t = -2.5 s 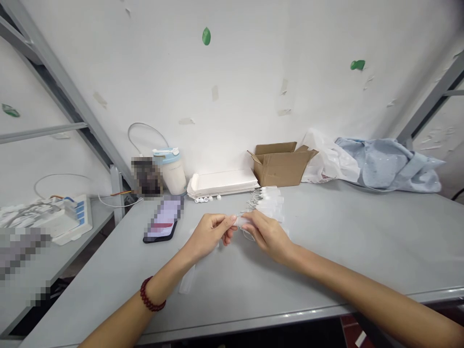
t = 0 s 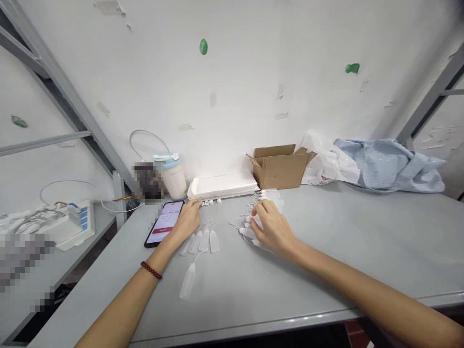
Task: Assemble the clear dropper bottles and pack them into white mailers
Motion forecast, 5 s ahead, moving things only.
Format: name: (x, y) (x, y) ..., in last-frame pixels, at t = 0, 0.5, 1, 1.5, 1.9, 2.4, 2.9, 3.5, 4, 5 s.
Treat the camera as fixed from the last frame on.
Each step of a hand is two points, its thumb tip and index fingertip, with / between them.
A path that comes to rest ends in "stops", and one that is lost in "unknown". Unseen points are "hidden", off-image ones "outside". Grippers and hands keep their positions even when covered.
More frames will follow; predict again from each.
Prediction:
clear dropper bottle: (214, 242) (214, 242) (214, 242) (226, 237) (231, 229) (233, 229) (235, 227) (236, 231) (238, 230) (245, 225)
white needle-tip cap: hidden hidden hidden (208, 210) (217, 208) (227, 217) (228, 217) (231, 220) (228, 219) (236, 224)
left hand: (197, 210)/(205, 203) (196, 212)/(202, 210) (195, 214)/(199, 211) (210, 211)/(214, 207) (219, 211)/(221, 208) (228, 215)/(229, 213) (228, 216)/(230, 212) (230, 217)/(233, 217) (228, 221)/(229, 206) (239, 229)/(241, 228)
right hand: (254, 217)/(253, 217) (220, 269)/(213, 246) (217, 266)/(211, 247) (227, 252)/(227, 251) (236, 242)/(229, 242) (237, 243)/(229, 241) (236, 233)/(240, 235) (240, 235)/(246, 234) (243, 233)/(250, 232) (246, 215)/(252, 226)

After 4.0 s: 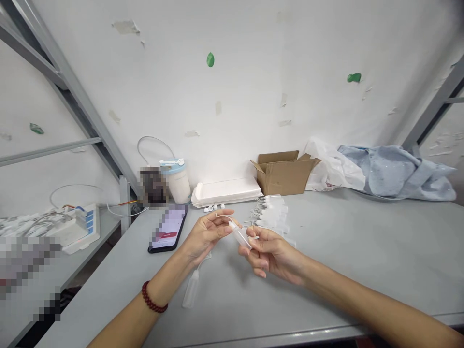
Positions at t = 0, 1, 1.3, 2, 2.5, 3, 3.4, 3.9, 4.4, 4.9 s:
clear dropper bottle: (243, 237) (249, 232) (247, 234) (252, 237) (247, 238) (252, 238) (253, 224) (263, 223) hidden hidden
white needle-tip cap: (233, 225) (241, 231) (241, 233) (244, 237) (241, 237) (244, 238) (244, 223) (252, 222) hidden hidden
left hand: (233, 228)/(234, 213) (244, 236)/(245, 235) (242, 231)/(246, 242) (246, 240)/(242, 256) (246, 237)/(239, 256) (246, 243)/(242, 251) (228, 219)/(233, 227) (203, 216)/(213, 210) (206, 219)/(212, 222) (209, 219)/(214, 212)
right hand: (248, 240)/(255, 239) (251, 222)/(257, 233) (250, 232)/(248, 233) (249, 224)/(259, 236) (248, 237)/(250, 242) (247, 226)/(257, 240) (254, 218)/(254, 226) (262, 219)/(262, 216) (230, 305)/(222, 294) (185, 313)/(189, 296)

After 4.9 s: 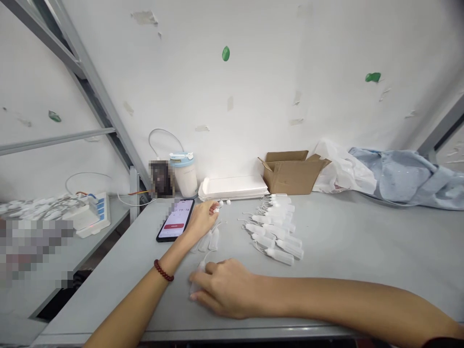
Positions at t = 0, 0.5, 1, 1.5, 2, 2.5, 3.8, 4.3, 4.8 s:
clear dropper bottle: (199, 277) (229, 266) (251, 235) (254, 233) (257, 230) stops
white needle-tip cap: (217, 209) (224, 207) (242, 222) (246, 224) (247, 224) (248, 226) stops
left hand: (216, 213)/(221, 206) (228, 210)/(226, 206) (243, 225)/(242, 217) (246, 224)/(245, 219) (249, 228)/(246, 222) (250, 229)/(248, 224) (252, 227)/(249, 242) stops
right hand: (192, 300)/(196, 285) (227, 285)/(226, 282) (252, 247)/(245, 247) (259, 244)/(255, 246) (262, 228)/(262, 228) (263, 224)/(263, 226) (255, 231)/(255, 233) (257, 228)/(256, 235) (257, 229)/(256, 239)

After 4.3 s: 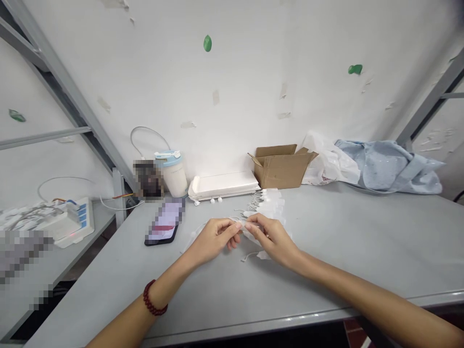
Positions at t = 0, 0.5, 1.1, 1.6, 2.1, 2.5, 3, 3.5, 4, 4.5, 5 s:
clear dropper bottle: (247, 228) (248, 228) (247, 227) (254, 234) (250, 231) (251, 231) (258, 212) hidden hidden hidden hidden
clear dropper bottle: (207, 239) (207, 239) (207, 239) (207, 239) (207, 239) (207, 239) (207, 239) (207, 239) (207, 239) (207, 239) (224, 231)
white needle-tip cap: (240, 225) (239, 225) (239, 224) (245, 233) (242, 230) (243, 230) (249, 209) hidden hidden hidden hidden
white needle-tip cap: hidden hidden hidden hidden hidden hidden hidden hidden (196, 209) (210, 206) (213, 206)
left hand: (242, 224)/(241, 241) (243, 227)/(240, 240) (242, 226)/(240, 240) (242, 239)/(245, 243) (242, 230)/(241, 243) (242, 233)/(241, 248) (209, 208)/(213, 207) (196, 206)/(203, 204) (197, 211)/(202, 211) (212, 208)/(210, 203) (216, 209)/(214, 206)
right hand: (247, 224)/(247, 231) (247, 226)/(246, 235) (248, 229)/(244, 228) (247, 223)/(256, 241) (244, 223)/(253, 243) (247, 222)/(256, 241) (255, 212)/(253, 214) (257, 218)/(257, 217) (247, 230)/(243, 226) (209, 253)/(206, 244) (224, 245)/(228, 248)

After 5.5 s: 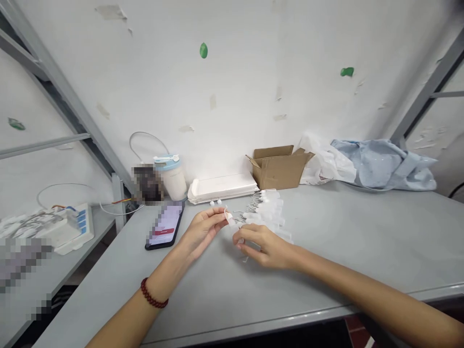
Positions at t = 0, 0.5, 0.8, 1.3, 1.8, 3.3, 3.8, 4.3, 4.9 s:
clear dropper bottle: (236, 230) (237, 227) (238, 226) (241, 223) (242, 223) (245, 224) (244, 224) (247, 226) (256, 209)
white needle-tip cap: (228, 217) (231, 218) (229, 216) (230, 216) (231, 221) (236, 224) (236, 224) (238, 226) (245, 208)
left hand: (229, 215)/(229, 212) (231, 217)/(230, 214) (230, 214)/(231, 213) (231, 218)/(231, 210) (234, 219)/(235, 229) (238, 227)/(238, 237) (238, 222)/(238, 239) (240, 230)/(237, 239) (212, 210)/(216, 210)
right hand: (241, 245)/(235, 248) (244, 239)/(243, 241) (245, 228)/(248, 228) (248, 224)/(248, 221) (246, 217)/(248, 219) (247, 218)/(245, 227) (247, 223)/(241, 222) (246, 216)/(257, 232) (252, 208)/(251, 207)

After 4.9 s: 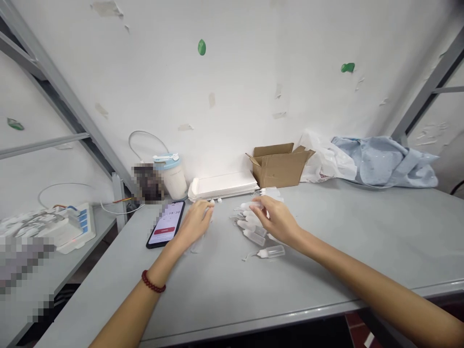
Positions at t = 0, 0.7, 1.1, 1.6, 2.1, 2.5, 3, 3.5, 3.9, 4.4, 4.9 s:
clear dropper bottle: (197, 245) (197, 245) (197, 245) (197, 245) (199, 243) (219, 230) (232, 222) (238, 222) (240, 222) stops
white needle-tip cap: hidden hidden hidden (206, 208) (207, 204) (209, 205) (220, 211) (230, 218) stops
left hand: (212, 209)/(216, 209) (214, 208)/(218, 202) (210, 209)/(216, 209) (208, 209)/(212, 208) (209, 204)/(212, 202) (212, 203)/(212, 204) (223, 211)/(224, 209) (231, 220)/(232, 216) (231, 219)/(232, 213) (232, 219)/(233, 215) (234, 218)/(236, 223)
right hand: (252, 206)/(251, 205) (245, 230)/(239, 229) (234, 250)/(229, 249) (205, 256)/(201, 244) (198, 251)/(202, 248) (221, 242)/(220, 241) (240, 237)/(230, 236) (245, 225)/(242, 230) (242, 219)/(244, 219) stops

